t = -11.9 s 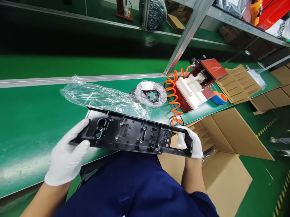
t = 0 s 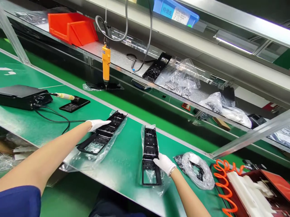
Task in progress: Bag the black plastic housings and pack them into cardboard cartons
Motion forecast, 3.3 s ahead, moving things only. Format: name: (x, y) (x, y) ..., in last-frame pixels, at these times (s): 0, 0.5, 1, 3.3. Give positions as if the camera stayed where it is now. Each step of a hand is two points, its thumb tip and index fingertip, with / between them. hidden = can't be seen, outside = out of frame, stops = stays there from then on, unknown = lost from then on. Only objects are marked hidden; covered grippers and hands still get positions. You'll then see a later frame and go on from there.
long black plastic housing: (150, 154) (111, 144) (108, 136) (108, 136)
long black plastic housing: hidden (83, 126) (156, 163) (225, 193)
long clear plastic bag: (152, 163) (121, 147) (117, 144) (117, 144)
long clear plastic bag: (97, 148) (93, 138) (151, 158) (161, 142)
right hand: (155, 160)/(153, 158) (117, 150)/(118, 149) (186, 161)/(186, 158) outside

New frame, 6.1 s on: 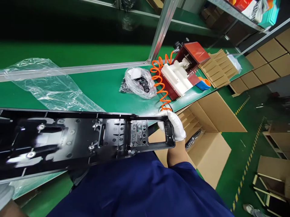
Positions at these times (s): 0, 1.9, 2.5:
long black plastic housing: (79, 140) (65, 112) (82, 120)
small black plastic insert: hidden (147, 84) (48, 82)
right hand: (168, 111)/(157, 119) (148, 80)/(147, 80) (37, 76)/(56, 79)

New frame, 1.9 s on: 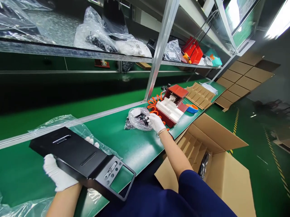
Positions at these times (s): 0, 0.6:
long black plastic housing: (82, 158) (94, 164)
small black plastic insert: (147, 119) (76, 135)
left hand: (46, 153)/(71, 138) (61, 152)/(83, 136)
right hand: (147, 116)/(146, 116) (71, 132)/(81, 131)

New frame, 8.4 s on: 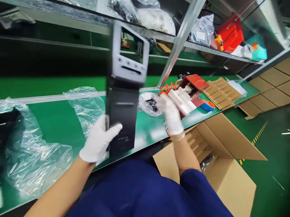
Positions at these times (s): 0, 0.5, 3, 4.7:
long black plastic housing: (126, 93) (77, 80) (115, 104) (149, 117)
long clear plastic bag: (90, 112) (90, 112) (90, 112) (104, 126)
left hand: (122, 125)/(115, 123) (104, 117)/(96, 120) (105, 116)/(97, 115) (96, 115)/(87, 107)
right hand: (162, 105)/(157, 96) (113, 123)/(115, 117) (161, 114)/(162, 104) (184, 124)/(183, 119)

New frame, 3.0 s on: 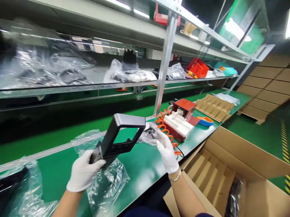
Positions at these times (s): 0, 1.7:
long black plastic housing: (116, 142) (149, 147)
left hand: (107, 156)/(99, 156) (99, 156)/(91, 149)
right hand: (156, 142)/(156, 132) (182, 147)/(181, 141)

